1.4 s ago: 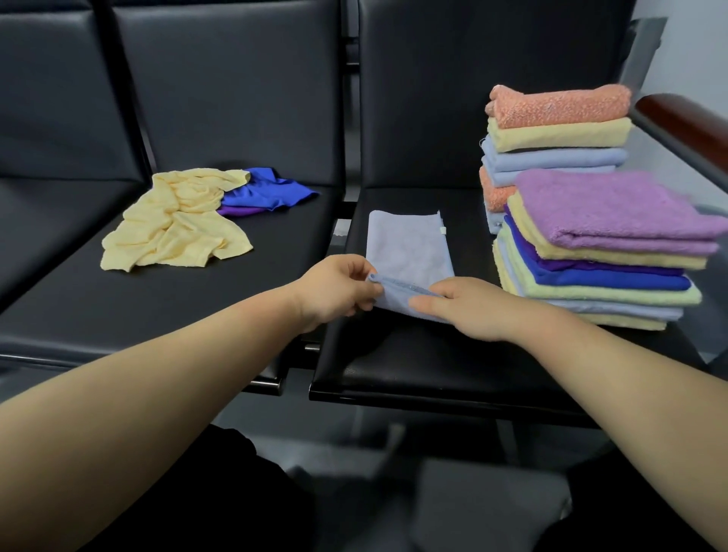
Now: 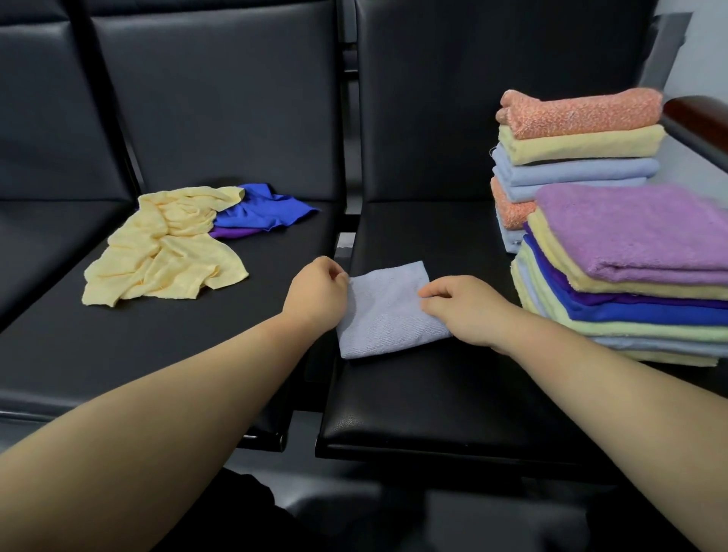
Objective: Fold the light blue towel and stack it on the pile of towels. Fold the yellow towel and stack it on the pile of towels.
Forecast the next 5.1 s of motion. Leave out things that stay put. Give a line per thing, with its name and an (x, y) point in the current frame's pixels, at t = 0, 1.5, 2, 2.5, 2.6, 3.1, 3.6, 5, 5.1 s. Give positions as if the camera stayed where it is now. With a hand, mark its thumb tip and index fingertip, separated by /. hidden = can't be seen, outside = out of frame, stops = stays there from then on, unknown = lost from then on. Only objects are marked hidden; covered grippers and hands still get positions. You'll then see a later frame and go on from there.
light blue towel: (390, 311) (398, 229) (562, 193) (548, 229) (556, 226) (624, 214) stops
yellow towel: (166, 248) (166, 248) (166, 248) (166, 248) (166, 248) (166, 248) (193, 251) (277, 316) (279, 319)
left hand: (341, 270)/(342, 276) (382, 261)/(385, 216) (617, 202)/(589, 164) (599, 224)/(583, 205) (596, 217)/(586, 206) (278, 259)/(274, 232) (180, 289)/(171, 267) (225, 251)/(187, 225) (227, 246)/(190, 222)
right hand: (427, 302)/(425, 300) (472, 241)/(456, 219) outside/(699, 166) (709, 214)/(677, 215) (692, 212)/(667, 210) (343, 263)/(347, 251) (207, 274)/(214, 260) (251, 292)/(279, 270) (235, 312)/(272, 275)

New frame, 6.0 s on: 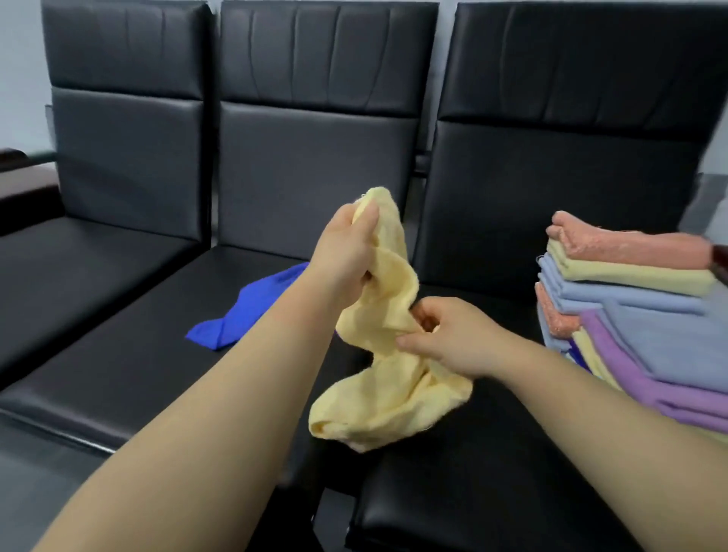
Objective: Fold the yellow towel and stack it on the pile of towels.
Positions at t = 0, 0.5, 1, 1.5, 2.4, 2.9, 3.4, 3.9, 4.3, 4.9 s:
yellow towel: (384, 336) (565, 426) (577, 434) (551, 425) (534, 405) (536, 399) (552, 409) (565, 415) (545, 413) (547, 414)
left hand: (373, 205)/(382, 218) (492, 371)/(473, 351) (472, 432)/(449, 423) (440, 375)/(433, 361) (439, 373)/(432, 372) (459, 410)/(454, 394) (448, 376)/(446, 381) (485, 375)/(462, 370) (456, 390)/(436, 389) (440, 360)/(429, 375)
right hand: (392, 341)/(401, 331) (509, 456)/(504, 430) (499, 438)/(489, 414) (472, 448)/(471, 430) (503, 385)/(510, 383) (497, 409)/(492, 408) (527, 388)/(518, 390) (495, 421)/(506, 398) (521, 406)/(513, 402) (516, 375)/(506, 370)

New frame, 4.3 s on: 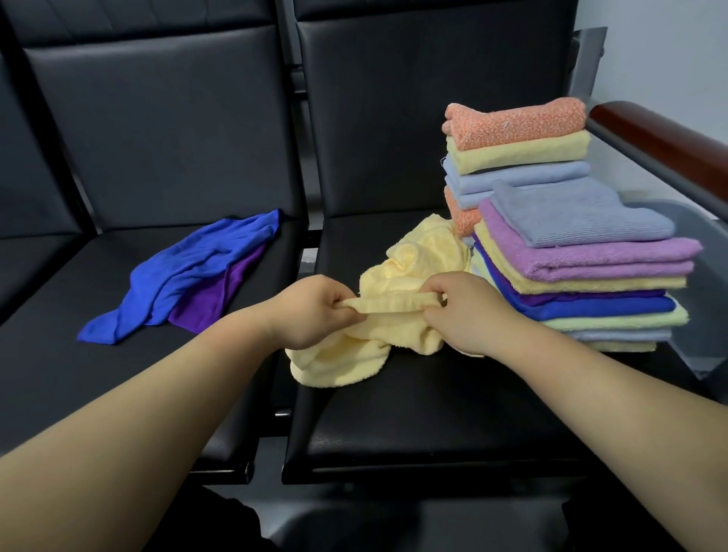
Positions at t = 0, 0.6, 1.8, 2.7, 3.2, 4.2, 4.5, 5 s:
yellow towel: (389, 307) (388, 307) (368, 293) (395, 283) (390, 287) (374, 288) (381, 276) (383, 293)
left hand: (362, 311)/(347, 316) (340, 287)/(335, 305) (343, 264)/(330, 272) (359, 286)/(357, 284) (343, 291)/(331, 288) (362, 267)/(372, 247) (332, 272)/(337, 272) (336, 311)/(337, 298)
right hand: (428, 308)/(421, 307) (418, 281)/(411, 278) (398, 336)/(414, 314) (419, 294)/(427, 284) (428, 288)/(443, 284) (414, 322)/(425, 309) (412, 287)/(412, 275) (413, 288)/(408, 285)

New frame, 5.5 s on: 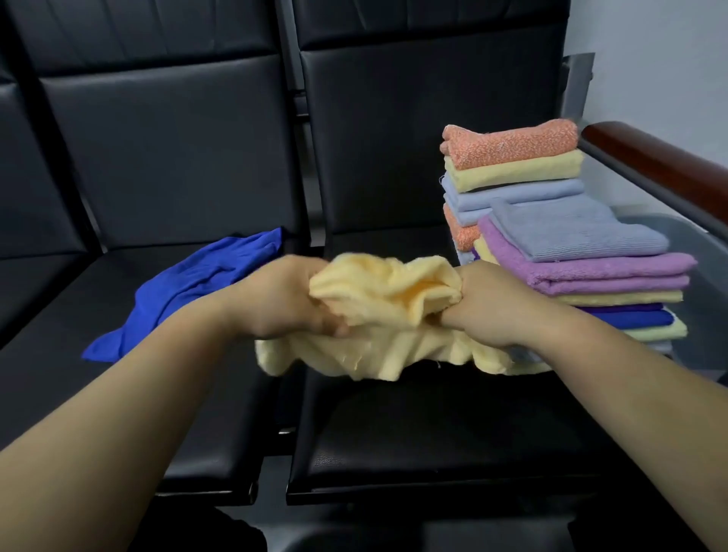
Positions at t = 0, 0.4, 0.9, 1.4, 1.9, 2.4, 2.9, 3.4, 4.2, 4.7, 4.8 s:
yellow towel: (383, 315) (377, 295) (372, 308) (373, 313) (362, 311) (348, 322) (334, 225) (341, 348) (339, 362) stops
left hand: (345, 331)/(348, 304) (328, 264)/(346, 257) (331, 311)/(329, 307) (334, 326)/(338, 298) (332, 282)/(341, 259) (280, 300)/(272, 291) (236, 249)/(239, 234) (301, 374)/(287, 346) (288, 346)/(271, 366) (281, 333)/(271, 337) (281, 321)/(271, 329)
right hand: (432, 316)/(444, 319) (410, 328)/(400, 303) (434, 293)/(424, 292) (437, 306)/(442, 310) (425, 336)/(424, 316) (419, 299)/(432, 292) (414, 206)/(415, 207) (414, 348)/(408, 334) (393, 311)/(416, 321) (442, 330)/(438, 326) (449, 325)/(436, 321)

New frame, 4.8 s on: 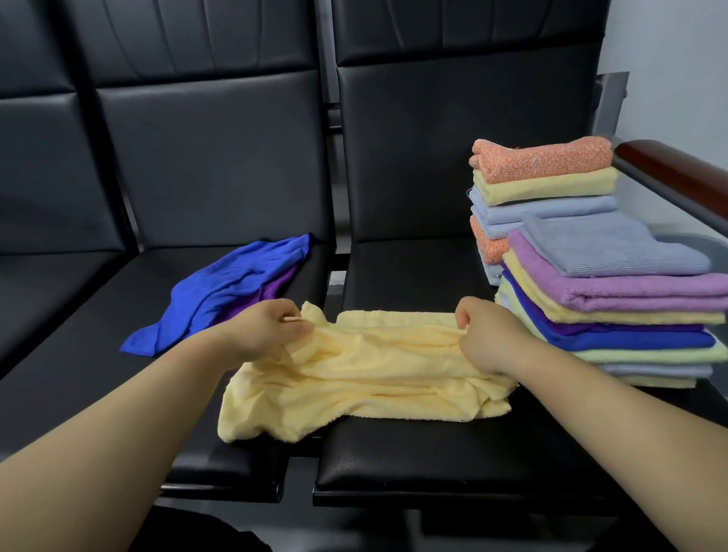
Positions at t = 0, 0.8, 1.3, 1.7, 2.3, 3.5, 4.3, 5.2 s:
yellow towel: (370, 368) (370, 371) (367, 370) (366, 369) (368, 371) (354, 360) (349, 337) (341, 309)
left hand: (311, 324)/(301, 332) (314, 314)/(312, 322) (298, 308)/(299, 312) (300, 300)/(301, 304) (299, 305)/(294, 308) (233, 322)/(224, 322) (229, 292)/(232, 295) (211, 309)/(213, 321)
right hand: (476, 337)/(464, 331) (454, 328)/(459, 325) (449, 316)/(458, 320) (460, 314)/(469, 321) (462, 323)/(465, 317) (456, 304)/(468, 307) (463, 266)/(468, 255) (460, 293)/(461, 302)

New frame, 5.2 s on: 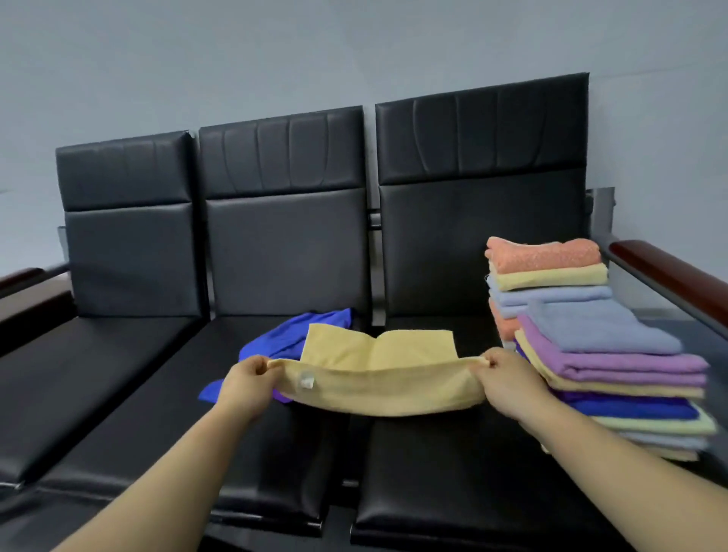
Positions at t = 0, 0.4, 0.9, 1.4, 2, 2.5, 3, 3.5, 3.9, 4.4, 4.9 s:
yellow towel: (379, 373) (384, 399) (387, 437) (389, 428) (392, 424) (391, 422) (405, 422) (451, 420) (447, 418) (434, 374) (546, 309)
left hand: (278, 368)/(279, 378) (288, 380)/(280, 396) (293, 381)/(286, 395) (294, 377)/(289, 394) (303, 375)/(295, 391) (294, 409)/(284, 413) (330, 390)/(318, 394) (467, 371)/(463, 380) (404, 394)/(388, 394) (394, 350)/(388, 350) (493, 288)/(485, 291)
right hand: (475, 364)/(476, 371) (481, 397)/(479, 393) (480, 386)/(480, 396) (477, 381)/(480, 380) (474, 372)/(484, 383) (475, 389)/(497, 384) (482, 397)/(496, 391) (497, 398)/(492, 401) (481, 387)/(494, 401) (469, 353)/(476, 350) (593, 275)/(592, 282)

